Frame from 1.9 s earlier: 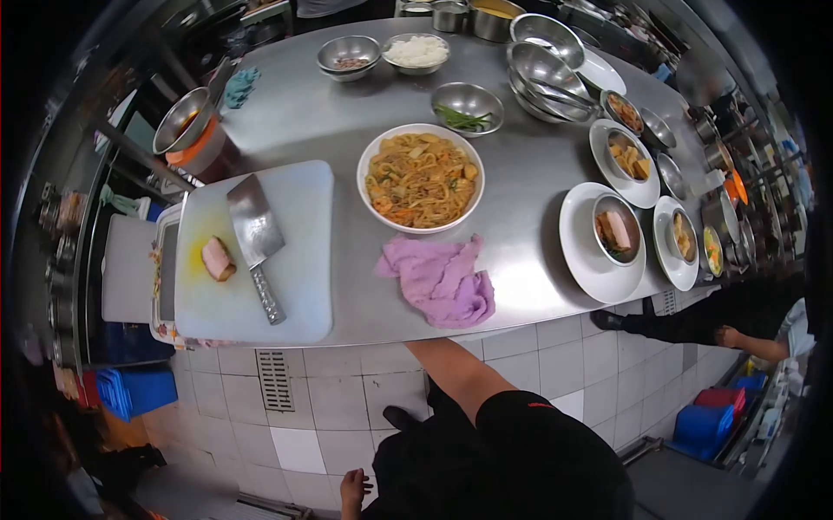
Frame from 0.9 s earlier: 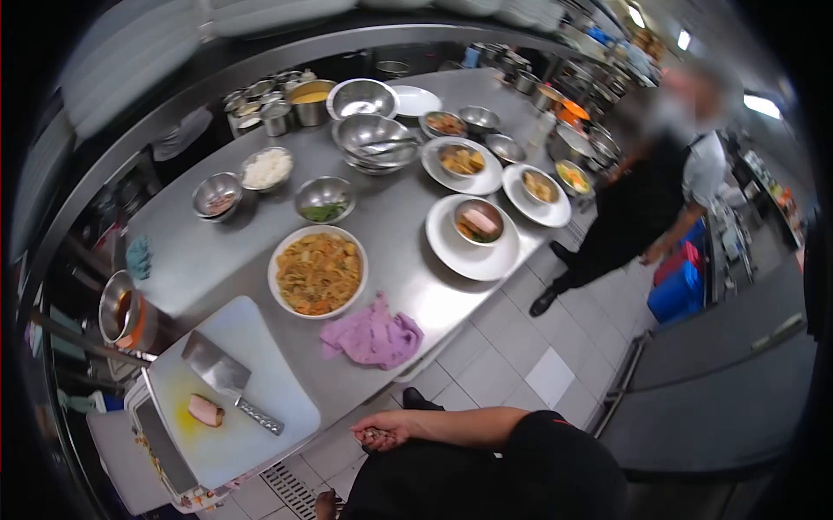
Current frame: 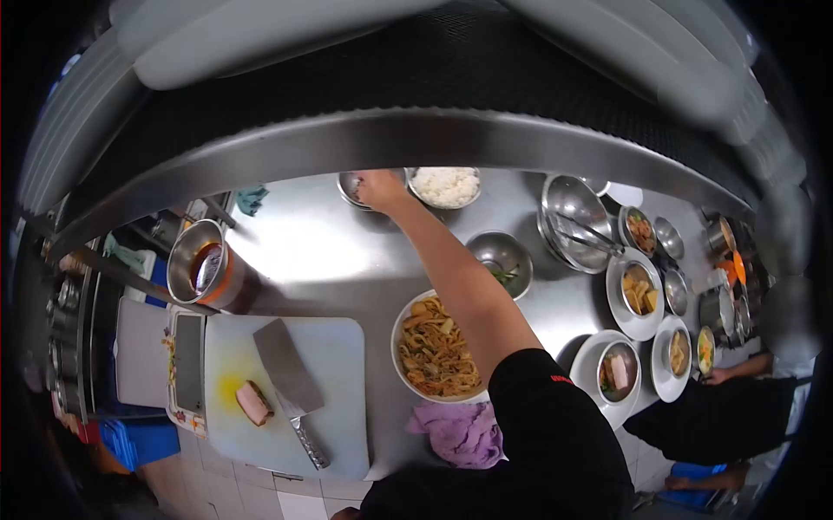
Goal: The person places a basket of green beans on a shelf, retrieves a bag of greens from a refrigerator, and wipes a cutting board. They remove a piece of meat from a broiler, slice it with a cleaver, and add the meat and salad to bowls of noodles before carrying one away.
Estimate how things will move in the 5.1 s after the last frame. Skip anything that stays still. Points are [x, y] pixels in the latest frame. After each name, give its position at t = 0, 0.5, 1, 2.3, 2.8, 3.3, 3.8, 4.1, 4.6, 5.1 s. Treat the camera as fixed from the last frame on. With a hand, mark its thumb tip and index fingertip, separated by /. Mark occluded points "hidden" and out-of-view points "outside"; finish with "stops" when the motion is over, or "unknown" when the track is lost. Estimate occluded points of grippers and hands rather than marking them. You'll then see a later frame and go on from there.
white bowl of stir-fried noodles: [437, 348] [437, 348] [437, 348] [437, 348] [450, 345] [465, 361] [542, 458] [563, 510] [583, 519] [620, 469]
empty shallow white bowl: hidden hidden outside [397, 254] [392, 218] stops
left hand: [361, 511]/[363, 507] [80, 372]/[42, 244] unknown
right hand: [363, 178]/[359, 164] [435, 362]/[421, 323] [535, 486]/[531, 464] [514, 427]/[508, 416] [499, 366]/[496, 364] [508, 388]/[506, 381] [556, 492]/[560, 472] outside outside [617, 493]/[620, 483]

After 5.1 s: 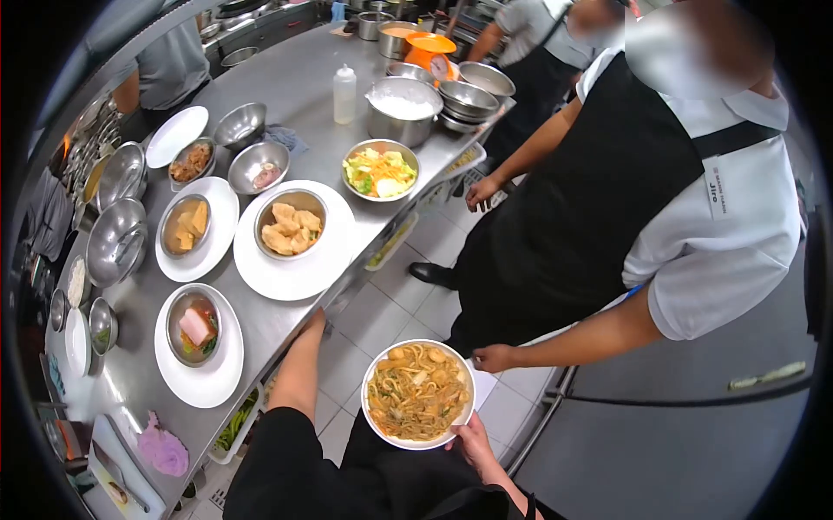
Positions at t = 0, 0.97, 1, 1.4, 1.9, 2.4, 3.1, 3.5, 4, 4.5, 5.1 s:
white bowl of stir-fried noodles: [418, 394] [445, 327] [445, 326] [448, 321] [445, 308] [453, 278] [457, 253] [459, 253] [478, 280] [537, 321] [570, 315]
dark brown mushroom piece: hidden hidden hidden hidden hidden [442, 296] [448, 274] [450, 273] [471, 296] [521, 332] [554, 324]
left hand: [313, 297]/[309, 302] [309, 299]/[307, 309] [309, 299]/[306, 309] [304, 289]/[303, 301] [400, 289]/[392, 309] [416, 187]/[411, 165] [375, 161]/[387, 149] [384, 158]/[391, 143] [380, 130]/[374, 132] [474, 315]/[468, 318] [460, 258]/[452, 250]
right hand: [453, 424]/[453, 405] [485, 349]/[477, 333] [486, 348]/[477, 332] [487, 346]/[480, 330] [479, 340]/[475, 325] [486, 311]/[481, 297] [486, 295]/[484, 282] [484, 300]/[484, 287] [495, 327]/[497, 315] [549, 356]/[547, 343] [578, 345]/[574, 336]

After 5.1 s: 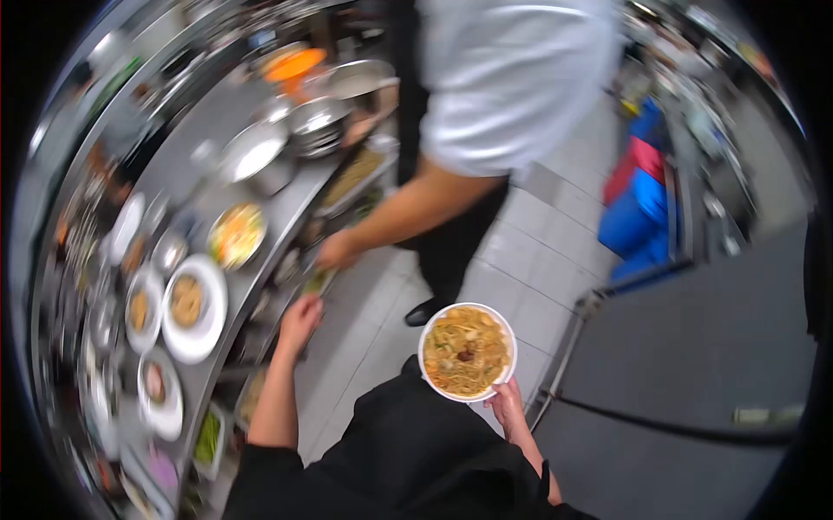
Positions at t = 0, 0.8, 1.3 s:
white bowl of stir-fried noodles: [467, 352] [628, 205] [663, 143]
dark brown mushroom piece: [466, 355] [626, 205] [663, 143]
left hand: [323, 305]/[319, 296] [495, 247]/[488, 252] [549, 143]/[542, 144]
right hand: [496, 381]/[496, 366] [647, 230]/[643, 227] [674, 155]/[673, 158]

